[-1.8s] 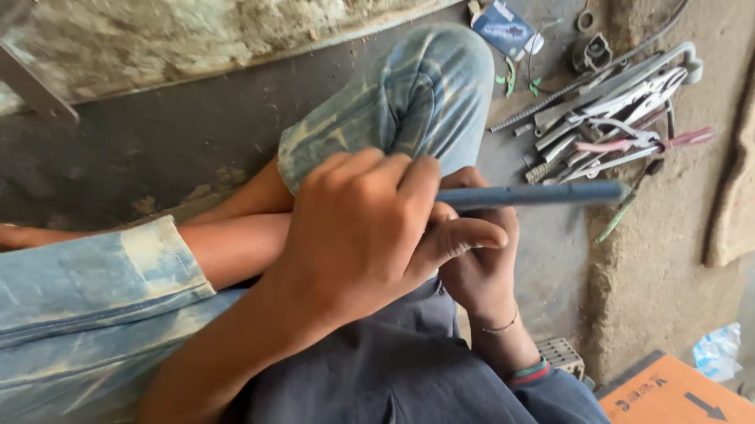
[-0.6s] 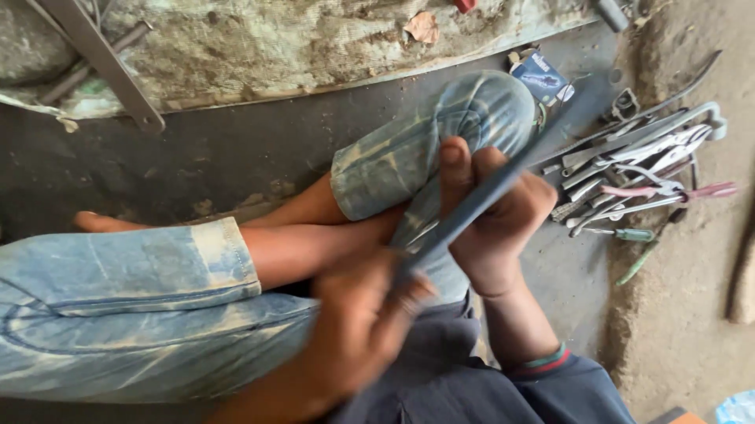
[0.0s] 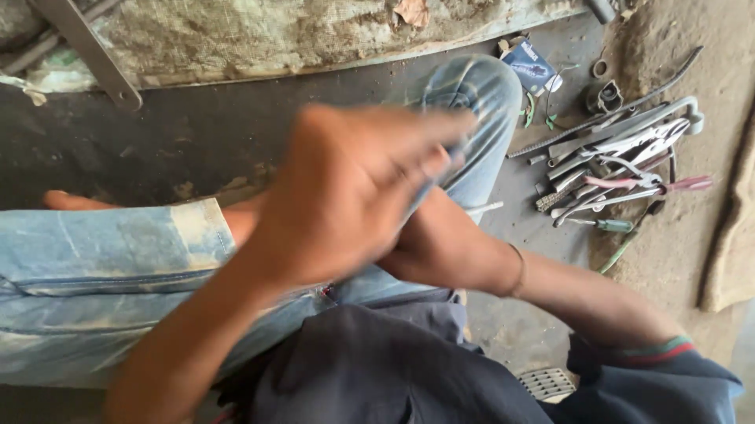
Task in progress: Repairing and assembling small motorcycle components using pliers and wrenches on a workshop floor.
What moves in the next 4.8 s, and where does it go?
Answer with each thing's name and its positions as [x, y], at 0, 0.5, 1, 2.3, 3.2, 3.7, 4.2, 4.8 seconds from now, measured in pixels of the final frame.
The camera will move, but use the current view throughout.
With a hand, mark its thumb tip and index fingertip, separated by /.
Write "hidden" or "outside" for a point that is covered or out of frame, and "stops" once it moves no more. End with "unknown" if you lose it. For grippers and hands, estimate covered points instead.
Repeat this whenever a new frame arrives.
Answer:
blue T-handle socket wrench: [422, 188] [431, 118] [400, 217] [362, 185] [418, 211] [375, 243] [306, 238] [365, 147]
left hand: [451, 176]/[462, 123] [318, 104]/[285, 76] [509, 152]/[498, 148] [316, 155]/[325, 93] [449, 371]/[479, 251] [458, 176]/[497, 110] [276, 39]/[332, 12] [344, 177]/[314, 141]
right hand: [371, 221]/[382, 223] [393, 138]/[398, 145] [344, 248]/[327, 224] [352, 214]/[350, 214] [383, 229]/[376, 218] [323, 237]/[313, 196] [307, 258]/[305, 241] [345, 190]/[362, 195]

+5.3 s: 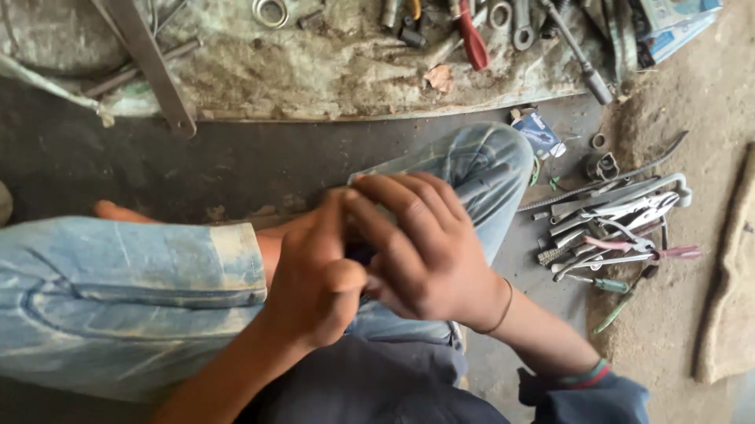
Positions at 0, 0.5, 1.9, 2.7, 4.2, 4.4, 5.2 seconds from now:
blue T-handle socket wrench: [360, 252] [399, 252] [500, 246] [545, 302] [429, 252] [387, 261] [432, 298]
left hand: [373, 237]/[367, 202] [400, 269]/[389, 228] [437, 231]/[426, 231] [482, 317]/[475, 309] [437, 297]/[426, 295] [417, 256]/[404, 276] [418, 314]/[375, 321]
right hand: [358, 266]/[367, 194] [354, 259]/[361, 234] [596, 243]/[561, 233] [661, 351]/[665, 241] [336, 407]/outside [329, 354]/[268, 390] [529, 283]/[466, 301]

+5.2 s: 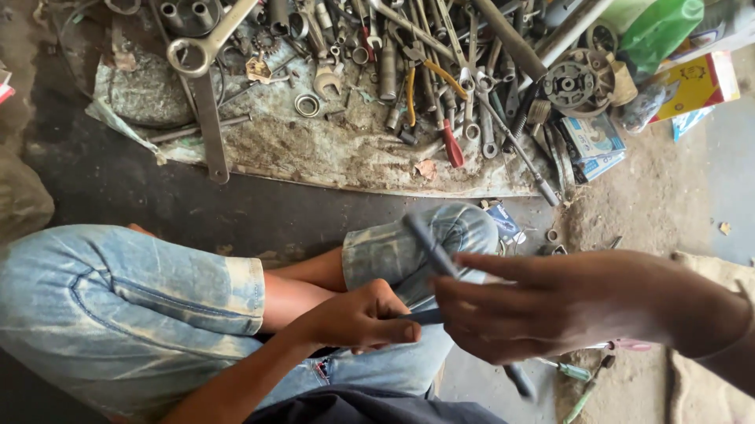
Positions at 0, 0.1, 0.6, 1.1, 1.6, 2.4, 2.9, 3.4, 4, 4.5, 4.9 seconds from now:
blue T-handle socket wrench: [427, 317] [439, 303] [390, 206] [349, 123] [366, 128] [402, 197] [421, 226] [389, 145] [378, 166] [379, 177] [377, 181]
left hand: [415, 332]/[374, 346] [430, 322]/[391, 335] [406, 194]/[409, 177] [380, 184]/[367, 172] [388, 182]/[386, 169] [385, 201]/[398, 194] [396, 245]/[394, 256] [372, 144]/[379, 174] [380, 148]/[380, 184] [382, 147]/[379, 190] [384, 150]/[378, 193]
right hand: [504, 303]/[456, 310] [495, 295]/[464, 294] [401, 200]/[397, 172] [390, 163]/[373, 160] [386, 175]/[348, 136] [389, 210]/[367, 206] [391, 328]/[418, 286] [408, 138]/[403, 110] [402, 157]/[371, 149] [416, 190]/[377, 169] [411, 155]/[362, 153]

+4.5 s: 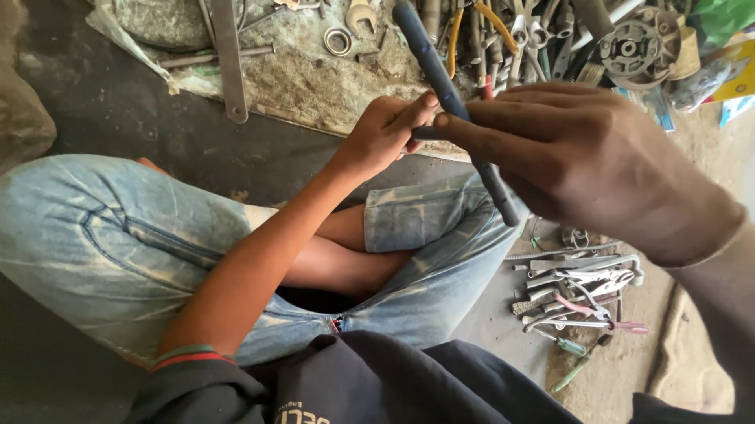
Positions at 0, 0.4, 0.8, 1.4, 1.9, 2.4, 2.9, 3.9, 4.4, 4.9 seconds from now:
blue T-handle socket wrench: [427, 133] [425, 138] [430, 148] [441, 215] [419, 207] [447, 141] [438, 154] [453, 170] [431, 167] [440, 149]
left hand: [430, 98]/[414, 147] [431, 102]/[412, 150] [439, 113]/[419, 156] [456, 184]/[417, 205] [446, 177]/[405, 201] [433, 113]/[427, 146] [442, 122]/[416, 163] [452, 133]/[415, 166] [441, 131]/[409, 165] [439, 105]/[422, 150]
right hand: [480, 155]/[441, 124] [485, 112]/[430, 101] [489, 141]/[437, 134] [444, 254]/[409, 278] [417, 269]/[378, 289] [455, 111]/[453, 15] [470, 219]/[444, 140] [465, 166]/[459, 175] [436, 195]/[448, 190] [445, 171]/[441, 134]

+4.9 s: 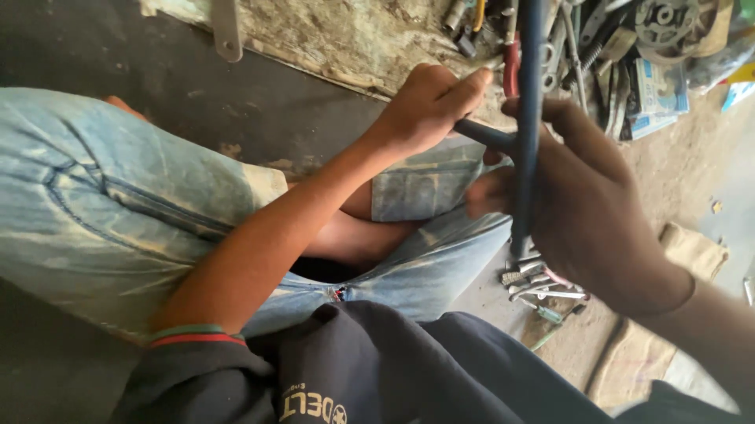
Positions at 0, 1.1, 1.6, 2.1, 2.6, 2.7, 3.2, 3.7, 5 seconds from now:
blue T-handle socket wrench: [481, 134] [461, 79] [466, 148] [456, 172] [475, 175] [469, 185] [469, 213] [475, 168] [463, 187]
left hand: [483, 76]/[449, 126] [448, 79]/[431, 114] [477, 145]/[473, 161] [462, 150]/[429, 170] [473, 137]/[423, 156] [468, 145]/[421, 161] [462, 154]/[434, 170] [472, 129]/[424, 151] [466, 152]/[415, 164]
right hand: [495, 170]/[498, 124] [547, 199]/[556, 119] [624, 166]/[534, 190] [480, 199]/[455, 151] [545, 240]/[604, 127] [570, 211]/[578, 188] [471, 196]/[467, 143] [544, 232]/[631, 107] [468, 230]/[481, 192]

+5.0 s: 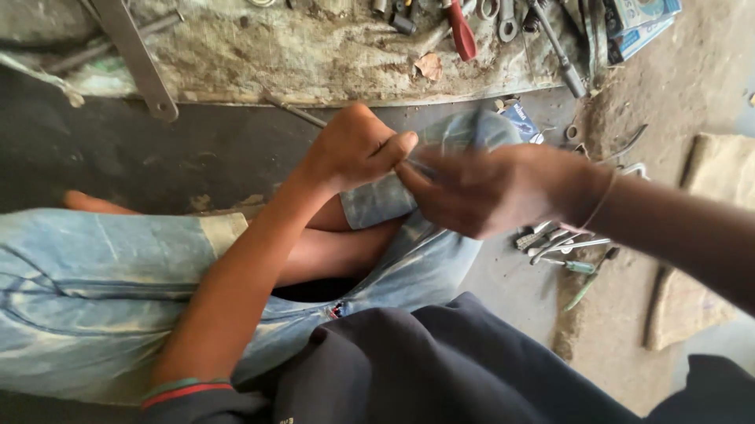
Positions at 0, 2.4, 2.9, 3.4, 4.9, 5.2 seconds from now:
blue T-handle socket wrench: [422, 168] [592, 229] stops
silver metal bearing ring: [262, 2] hidden [303, 43] [423, 72] [432, 37] hidden
left hand: [413, 133]/[372, 157] [469, 398]/[492, 408] [413, 392]/[421, 401] [369, 161]/[368, 75] [341, 128]/[354, 62] [315, 122]/[366, 72]

